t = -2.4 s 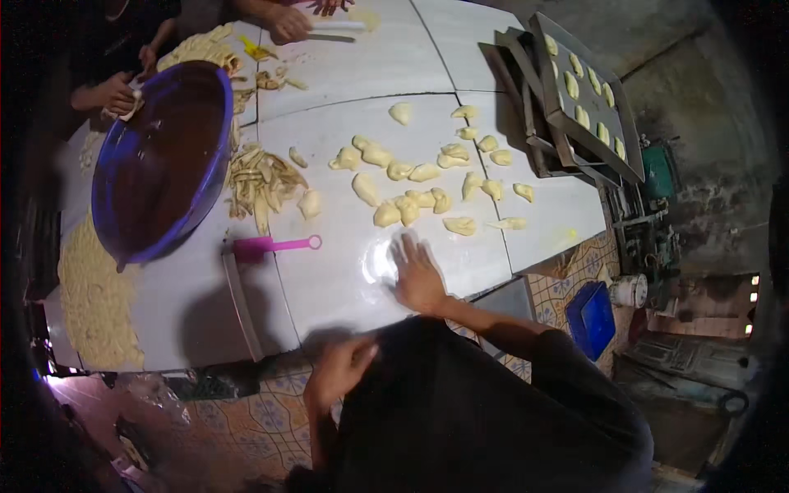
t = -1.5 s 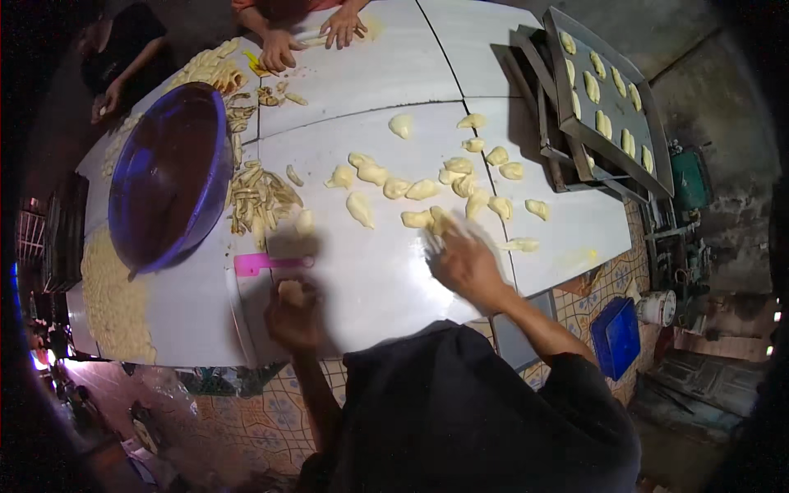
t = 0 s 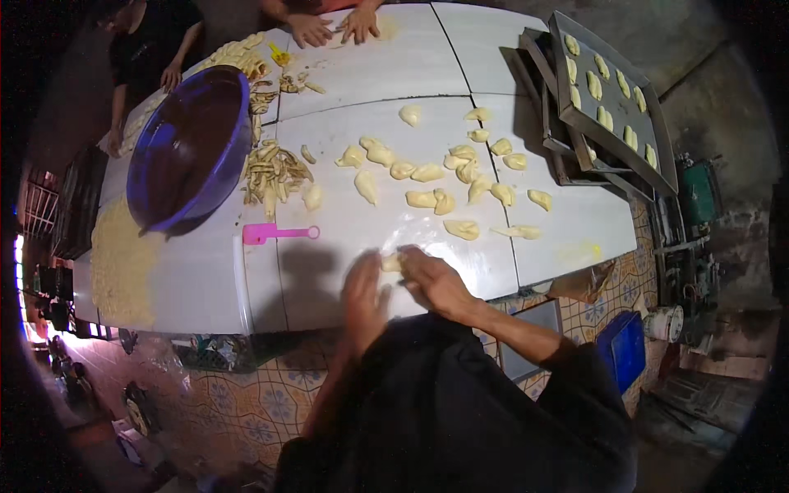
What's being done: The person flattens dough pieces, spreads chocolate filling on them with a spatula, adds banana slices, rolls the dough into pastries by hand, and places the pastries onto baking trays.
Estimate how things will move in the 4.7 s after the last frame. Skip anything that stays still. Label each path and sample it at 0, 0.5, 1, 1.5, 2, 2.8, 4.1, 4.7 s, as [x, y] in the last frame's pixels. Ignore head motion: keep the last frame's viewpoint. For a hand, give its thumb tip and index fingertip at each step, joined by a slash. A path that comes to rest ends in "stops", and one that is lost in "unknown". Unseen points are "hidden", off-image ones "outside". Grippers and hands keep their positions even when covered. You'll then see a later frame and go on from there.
pink plastic spatula: [277, 233] [277, 233] [277, 233] [277, 233] [277, 233] [209, 194] [428, 275] [279, 229]
white rolling pin: [243, 286] [243, 286] [393, 268] [396, 266] [367, 225] [250, 309] [245, 300] [242, 302]
left hand: [392, 280]/[382, 253] [310, 271]/[273, 253] [364, 282]/[370, 262] [368, 251]/[354, 220] [382, 225]/[379, 206] [274, 312]/[254, 298] [244, 296]/[236, 283] [249, 299]/[238, 284]
right hand: [409, 281]/[405, 253] [419, 277]/[414, 250] [417, 273]/[416, 253] [412, 250]/[409, 232] [390, 193]/[390, 175] [220, 191]/[209, 188] [430, 288]/[415, 264] [278, 226]/[272, 217]

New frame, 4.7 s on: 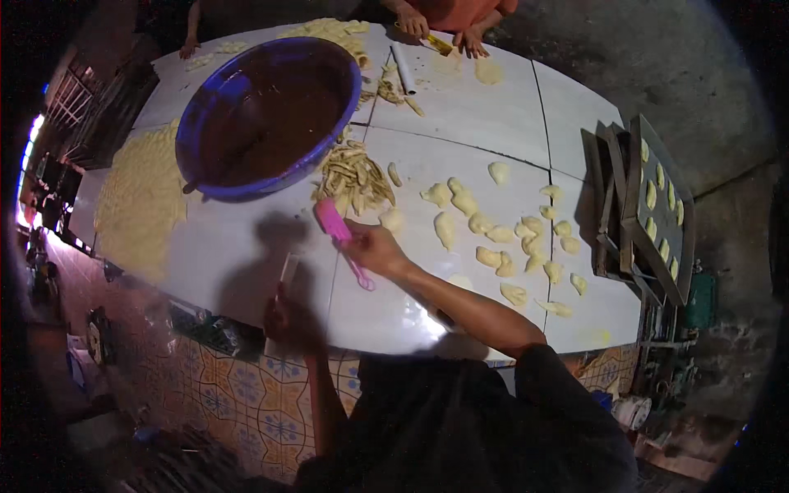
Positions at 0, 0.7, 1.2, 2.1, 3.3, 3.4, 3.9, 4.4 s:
pink plastic spatula: [343, 240] [306, 231] stops
white rolling pin: [281, 302] [283, 272] [283, 280] stops
pale dough piece: [450, 304] [450, 304] [452, 308] [452, 300] [444, 351] stops
pale dough piece: [514, 295] [514, 295] [514, 295] [514, 295] [514, 295] [509, 293] [442, 306] [445, 305]
banana slice: hidden [420, 224] [438, 296] hidden hidden hidden hidden hidden
left hand: [285, 298]/[277, 280] [294, 278]/[280, 257] [430, 289]/[429, 287] [432, 307]/[444, 291] [416, 346]/[423, 327] [417, 343]/[413, 323] [438, 307]/[433, 286] [453, 337]/[447, 291]
right hand: [345, 239]/[338, 227] [426, 229]/[421, 214] [450, 302]/[444, 290] [454, 317]/[454, 301] [482, 342]/[478, 325] [514, 303]/[518, 288] [452, 308]/[448, 291] [454, 323]/[453, 298]

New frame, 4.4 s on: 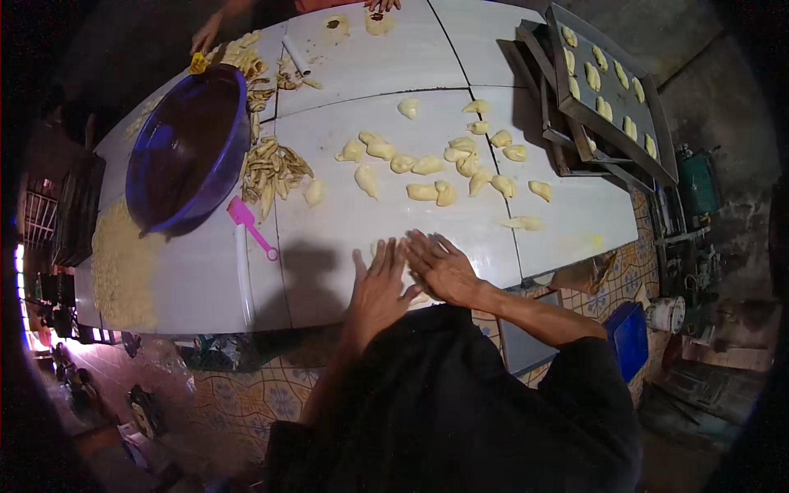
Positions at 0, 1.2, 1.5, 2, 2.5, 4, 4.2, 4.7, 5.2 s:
pink plastic spatula: [250, 227] [250, 227] [250, 227] [259, 218] [215, 219] [428, 268] [373, 250] [270, 247] [270, 247]
white rolling pin: [244, 276] [399, 252] [387, 211] [284, 299] [236, 309] [246, 297] [253, 278] [247, 281] [244, 286]
banana slice: hidden hidden hidden hidden hidden hidden hidden [316, 169] [347, 178]
left hand: [421, 285]/[398, 240] [375, 235]/[355, 207] [352, 157]/[319, 140] [292, 304]/[278, 281] [244, 303]/[230, 290] [262, 281]/[235, 271] [269, 290]/[247, 278] [274, 288]/[266, 272] [309, 259]/[308, 243]
right hand: [418, 271]/[407, 244] [418, 238]/[413, 221] [411, 189]/[411, 170] [260, 213]/[264, 208] [226, 216]/[218, 215] [439, 278]/[429, 269] [382, 255]/[376, 253] [316, 171]/[317, 165] [361, 178]/[355, 173]

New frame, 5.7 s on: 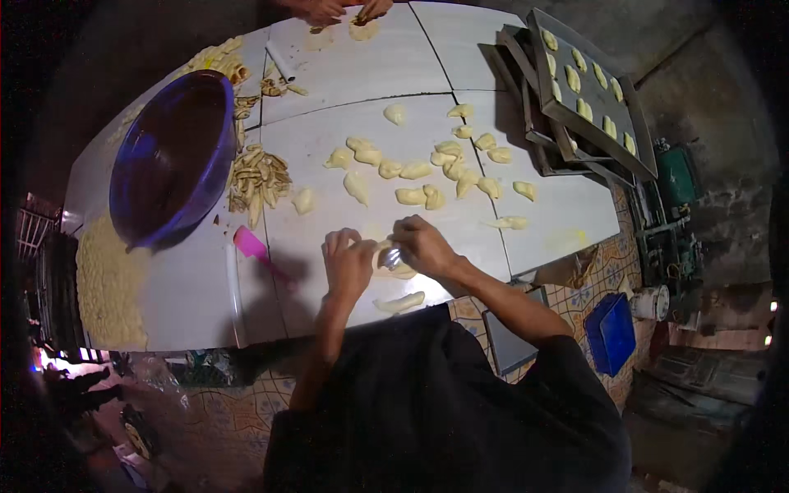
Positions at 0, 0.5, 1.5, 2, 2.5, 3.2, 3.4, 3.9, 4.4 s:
pale dough piece: [399, 302] [399, 302] [399, 302] [399, 302] [396, 311] [642, 89] [590, 84] [597, 93] [597, 93]
pale dough piece: [392, 256] [386, 252] [375, 229] [395, 281] [389, 304] [637, 83] [585, 83] [592, 93] [592, 93]
pale dough piece: [434, 197] [434, 197] [434, 197] [434, 197] [434, 197] [434, 197] [434, 198] [433, 201] [396, 255]
left hand: [370, 247]/[373, 243] [384, 271]/[384, 262] [344, 189]/[316, 170] [370, 281]/[370, 261] [380, 313]/[379, 295] [359, 269]/[354, 259] [322, 295]/[318, 285] [349, 287]/[352, 279] [393, 267]/[387, 250]
right hand: [402, 246]/[392, 234] [405, 271]/[401, 265] [384, 191]/[392, 168] [418, 282]/[403, 270] [404, 315]/[390, 283] [638, 80]/[642, 76] [581, 84]/[589, 78] [425, 218]/[432, 191] [398, 253]/[397, 238]

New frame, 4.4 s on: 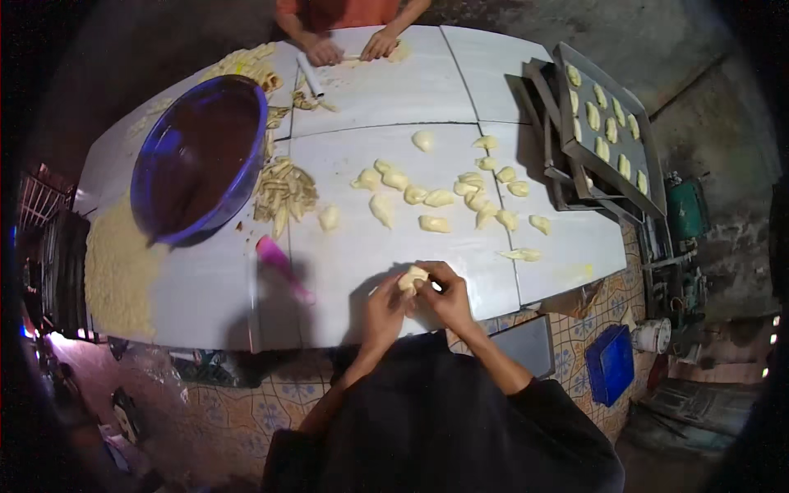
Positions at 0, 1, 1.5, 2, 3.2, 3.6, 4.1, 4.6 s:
pink plastic spatula: [282, 267] [282, 267] [282, 267] [282, 267] [276, 269] [223, 174] [222, 185] [410, 296]
white rolling pin: [253, 311] [251, 308] [398, 318] [391, 241] [242, 327] stops
pale dough piece: [413, 279] [391, 284] [395, 292] [392, 280] stops
left hand: [410, 290]/[405, 273] [254, 320]/[237, 312] [375, 329]/[376, 308] [373, 188]/[351, 163] [262, 332]/[242, 311] [258, 333]/[243, 315] [253, 329]/[241, 314] [245, 327]/[232, 314]
right hand: [415, 278]/[416, 263] [418, 299]/[411, 274] [425, 317]/[423, 298] [411, 217]/[412, 204] [287, 268]/[288, 252] [235, 187]/[229, 182] [239, 185]/[239, 188] [409, 304]/[410, 284]

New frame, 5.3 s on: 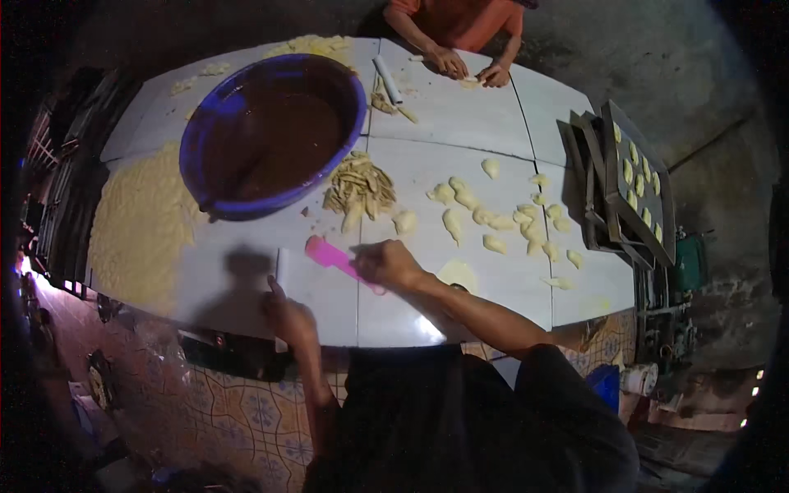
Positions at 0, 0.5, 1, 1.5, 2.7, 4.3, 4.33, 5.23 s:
pink plastic spatula: [341, 263] [320, 260] stops
pale dough piece: [457, 282] [457, 282] [457, 282] [457, 282] [451, 274] [453, 329] stops
banana slice: hidden [376, 188] [403, 258] [449, 278] hidden hidden hidden hidden
left hand: [283, 301]/[269, 277] [327, 291]/[323, 271] [393, 258]/[392, 249] [370, 239]/[364, 224] [437, 290]/[445, 272] [418, 338]/[411, 318] [416, 337]/[409, 316] [371, 309]/[367, 301]
right hand: [362, 258]/[356, 249] [391, 190]/[387, 181] [403, 261]/[397, 249] [446, 278]/[445, 271] [456, 293]/[455, 281] [566, 309]/[579, 299] [584, 306]/[598, 300] [448, 268]/[451, 239]

